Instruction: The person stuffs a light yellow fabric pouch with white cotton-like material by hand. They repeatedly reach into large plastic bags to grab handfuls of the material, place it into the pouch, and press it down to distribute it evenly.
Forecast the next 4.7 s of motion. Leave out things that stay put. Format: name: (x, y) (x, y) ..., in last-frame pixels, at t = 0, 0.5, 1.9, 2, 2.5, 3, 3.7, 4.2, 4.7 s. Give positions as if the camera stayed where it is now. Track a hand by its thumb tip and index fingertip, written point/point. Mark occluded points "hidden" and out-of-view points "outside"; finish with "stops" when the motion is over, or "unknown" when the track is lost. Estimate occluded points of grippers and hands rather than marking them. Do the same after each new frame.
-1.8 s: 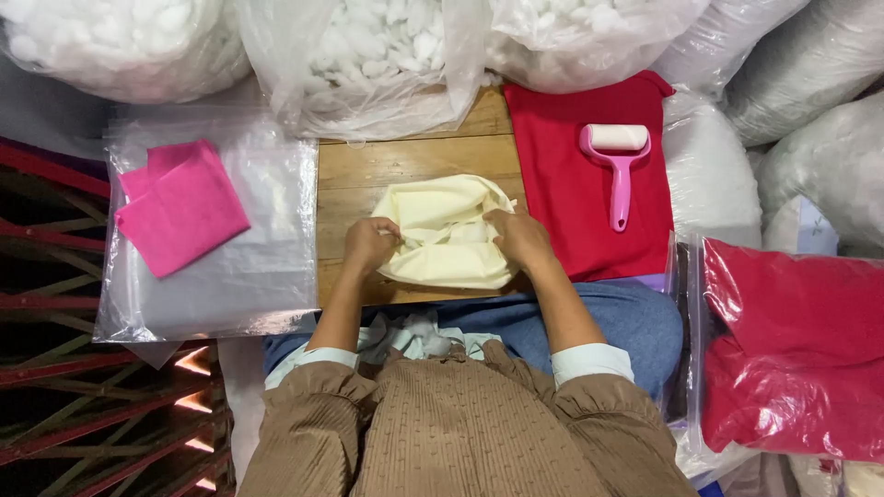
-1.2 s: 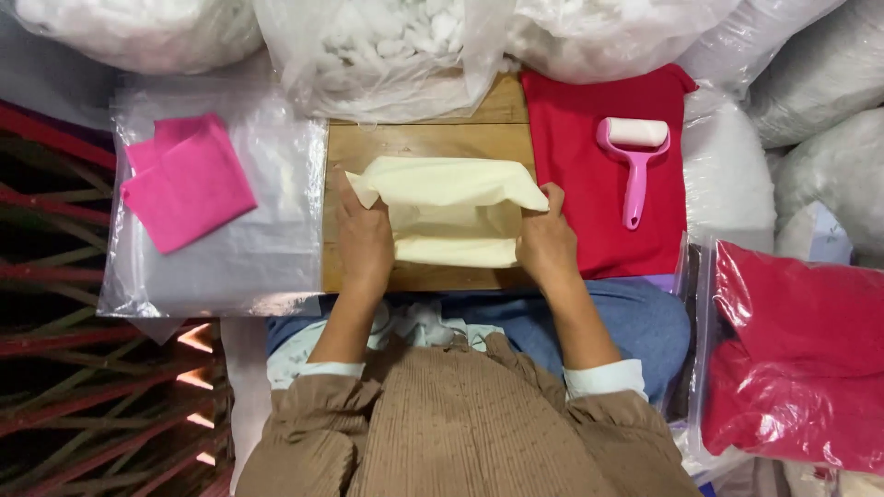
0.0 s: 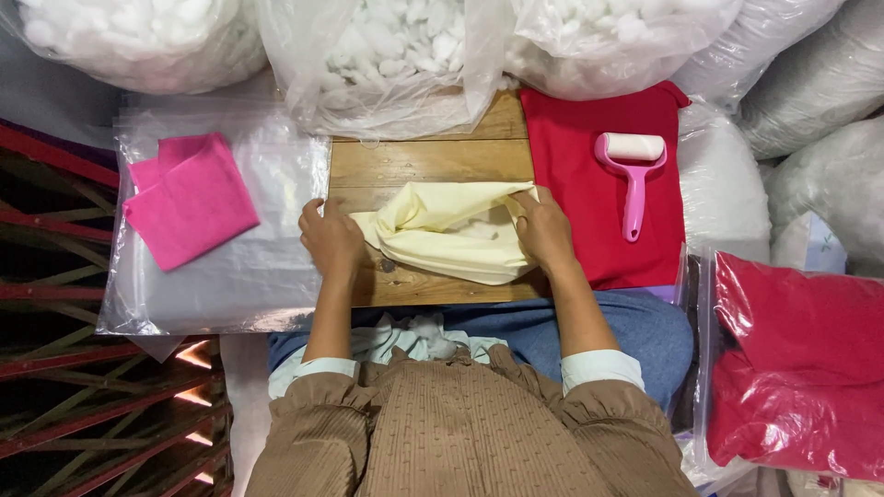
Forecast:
light yellow fabric pouch: (450, 231) (454, 211) (445, 216) (447, 223) (446, 233) (444, 224) (444, 221) (433, 220) (433, 218)
left hand: (344, 222)/(341, 205) (371, 203)/(383, 177) (377, 219)/(376, 215) (373, 228)/(372, 220) (382, 242)/(392, 215) (428, 246)/(423, 200) (445, 259)/(418, 188) (426, 250)/(383, 222) (405, 54)/(387, 5)
right hand: (522, 222)/(511, 195) (544, 228)/(523, 195) (534, 242)/(530, 191) (535, 246)/(531, 194) (504, 248)/(506, 219) (466, 242)/(473, 189) (455, 270)/(463, 194) (459, 252)/(458, 194) (417, 47)/outside

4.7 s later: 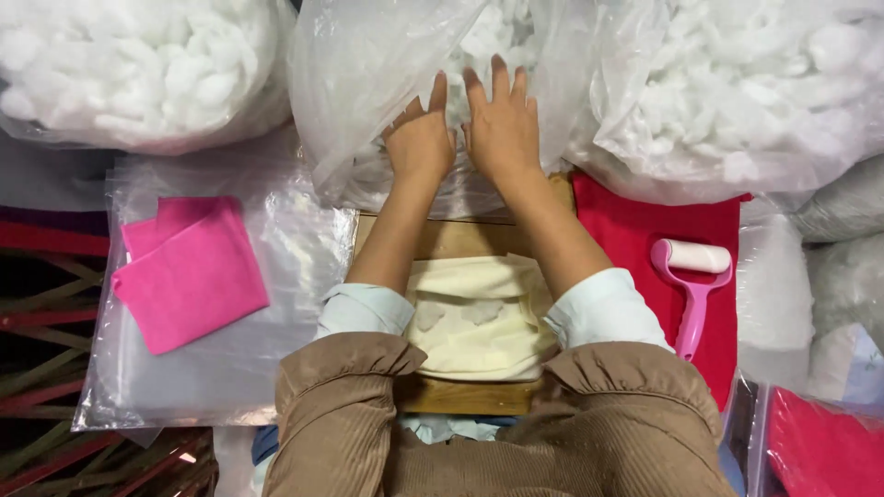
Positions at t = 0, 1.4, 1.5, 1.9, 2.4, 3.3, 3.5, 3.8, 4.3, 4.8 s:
handful of white stuffing: hidden hidden hidden hidden hidden (477, 252) (467, 324) (470, 336) hidden hidden
left hand: (452, 129)/(439, 74) (443, 342)/(459, 314) (445, 341)/(457, 312) (441, 327)/(452, 318) (436, 221)/(430, 190) (467, 260)/(468, 253) (448, 322)/(457, 312) (470, 355)/(471, 325) (470, 237)/(469, 201) (454, 162)/(456, 161)
right hand: (468, 124)/(470, 70) (508, 339)/(502, 317) (498, 344)/(495, 320) (470, 348)/(465, 332) (472, 240)/(472, 213) (492, 259)/(482, 246) (487, 327)/(478, 315) (486, 344)/(484, 319) (487, 237)/(487, 209) (479, 159)/(476, 162)

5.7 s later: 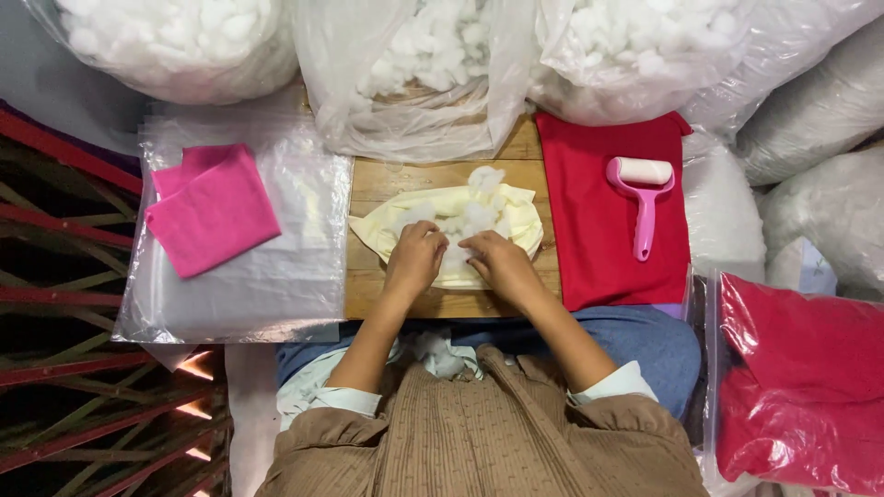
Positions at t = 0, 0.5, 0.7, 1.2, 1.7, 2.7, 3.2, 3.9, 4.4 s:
handful of white stuffing: hidden hidden hidden hidden hidden hidden hidden (432, 51) (459, 215)
left hand: (443, 249)/(444, 246) (477, 265)/(472, 226) (442, 241)/(444, 240) (405, 249)/(405, 214) (441, 254)/(431, 225) (460, 257)/(457, 224) (444, 123)/(433, 88) (425, 66)/(424, 62) (445, 227)/(446, 226)
right hand: (470, 261)/(461, 245) (485, 244)/(476, 209) (484, 248)/(478, 233) (496, 212)/(493, 205) (487, 262)/(475, 227) (464, 250)/(460, 220) (458, 123)/(454, 87) (441, 68)/(443, 68) (458, 246)/(456, 234)

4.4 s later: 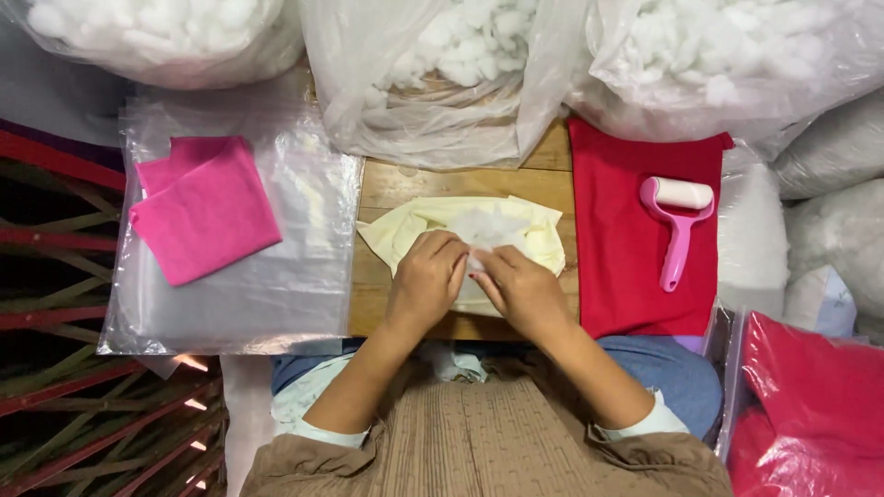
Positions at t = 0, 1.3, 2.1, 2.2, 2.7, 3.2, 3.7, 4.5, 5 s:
handful of white stuffing: (481, 240) (476, 256) (497, 262) (492, 262) (475, 258) hidden hidden hidden hidden
left hand: (465, 254)/(466, 253) (448, 249)/(456, 240) (476, 283)/(488, 255) (448, 286)/(462, 243) (434, 265)/(451, 237) (469, 277)/(470, 239) (461, 253)/(459, 227) (466, 180)/(463, 149) (425, 67)/(426, 62)
right hand: (477, 274)/(475, 259) (500, 259)/(498, 246) (545, 289)/(545, 273) (547, 285)/(543, 269) (501, 276)/(502, 241) (471, 278)/(468, 245) (482, 263)/(494, 232) (485, 198)/(486, 167) (456, 84)/(449, 67)

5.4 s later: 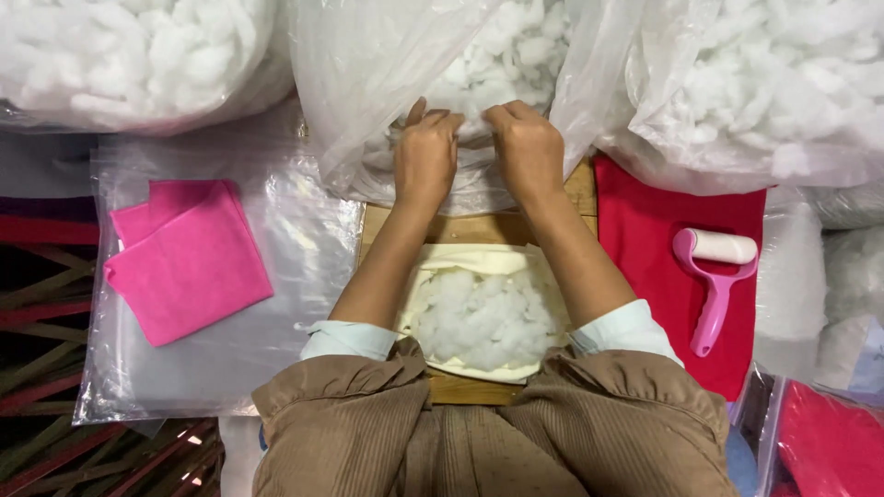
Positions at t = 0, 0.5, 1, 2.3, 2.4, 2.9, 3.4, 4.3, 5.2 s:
handful of white stuffing: (472, 124) (490, 324) (474, 306) (501, 317) (502, 322) hidden hidden hidden hidden
left hand: (452, 141)/(462, 123) (442, 337)/(457, 337) (447, 310)/(445, 305) (461, 326)/(473, 317) (465, 339)/(469, 328) (442, 322)/(464, 279) (473, 338)/(475, 292) (385, 115)/(384, 113) (466, 312)/(482, 313)
right hand: (497, 121)/(488, 122) (513, 353)/(507, 335) (486, 317)/(488, 315) (545, 318)/(548, 309) (551, 332)/(546, 314) (515, 336)/(496, 300) (485, 338)/(491, 290) (404, 133)/(397, 104) (537, 317)/(517, 294)

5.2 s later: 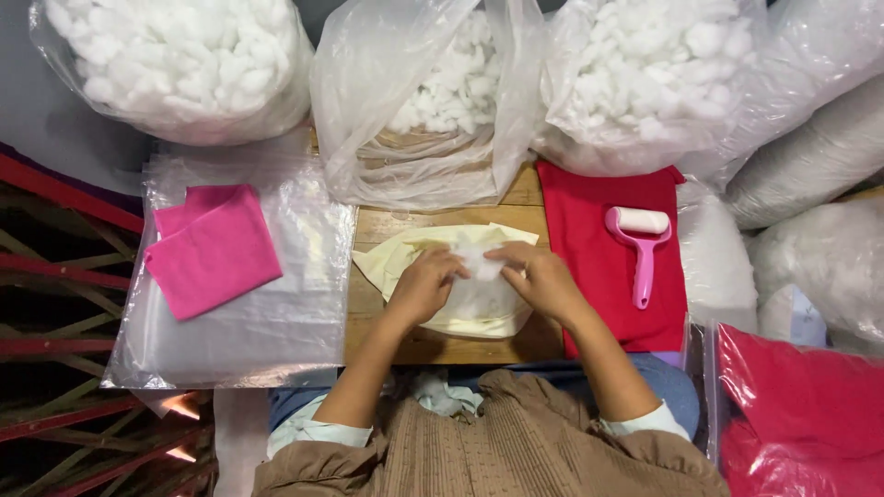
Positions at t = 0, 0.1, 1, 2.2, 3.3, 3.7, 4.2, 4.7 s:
left hand: (447, 281)/(460, 279) (439, 306)/(453, 305) (465, 281)/(462, 250) (426, 286)/(434, 255) (467, 299)/(457, 259) (469, 302)/(457, 265) (472, 278)/(463, 249) (432, 112)/(411, 93)
right hand: (502, 271)/(484, 253) (503, 312)/(481, 291) (471, 282)/(465, 253) (484, 293)/(474, 259) (465, 284)/(462, 254) (470, 280)/(471, 251) (483, 270)/(482, 237) (439, 116)/(445, 73)

